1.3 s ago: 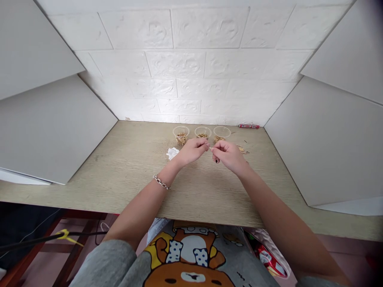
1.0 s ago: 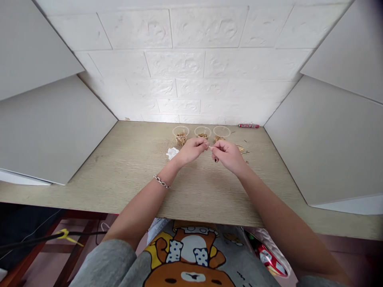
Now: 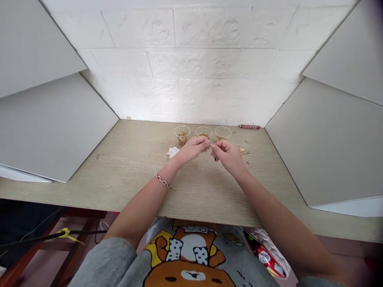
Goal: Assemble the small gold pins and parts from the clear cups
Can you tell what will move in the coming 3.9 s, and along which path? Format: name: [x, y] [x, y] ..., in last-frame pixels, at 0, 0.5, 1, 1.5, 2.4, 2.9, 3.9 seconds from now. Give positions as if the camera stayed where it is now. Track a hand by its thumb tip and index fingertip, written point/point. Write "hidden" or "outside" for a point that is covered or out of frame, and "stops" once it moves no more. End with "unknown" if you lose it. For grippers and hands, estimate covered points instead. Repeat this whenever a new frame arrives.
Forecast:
right hand: [212, 146]/[212, 150] [212, 146]/[210, 148] [215, 145]/[212, 147] [213, 143]/[214, 154] [207, 152]/[211, 158] [212, 147]/[209, 147] [214, 147]/[211, 151]

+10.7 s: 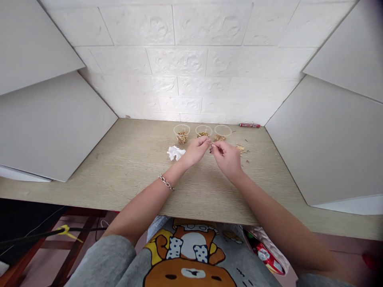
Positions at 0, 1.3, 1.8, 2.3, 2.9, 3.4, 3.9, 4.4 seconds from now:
right hand: [213, 146]/[209, 149] [214, 145]/[208, 142] [212, 146]/[211, 134] [215, 143]/[212, 144] [215, 142]/[213, 143] [215, 143]/[213, 144] stops

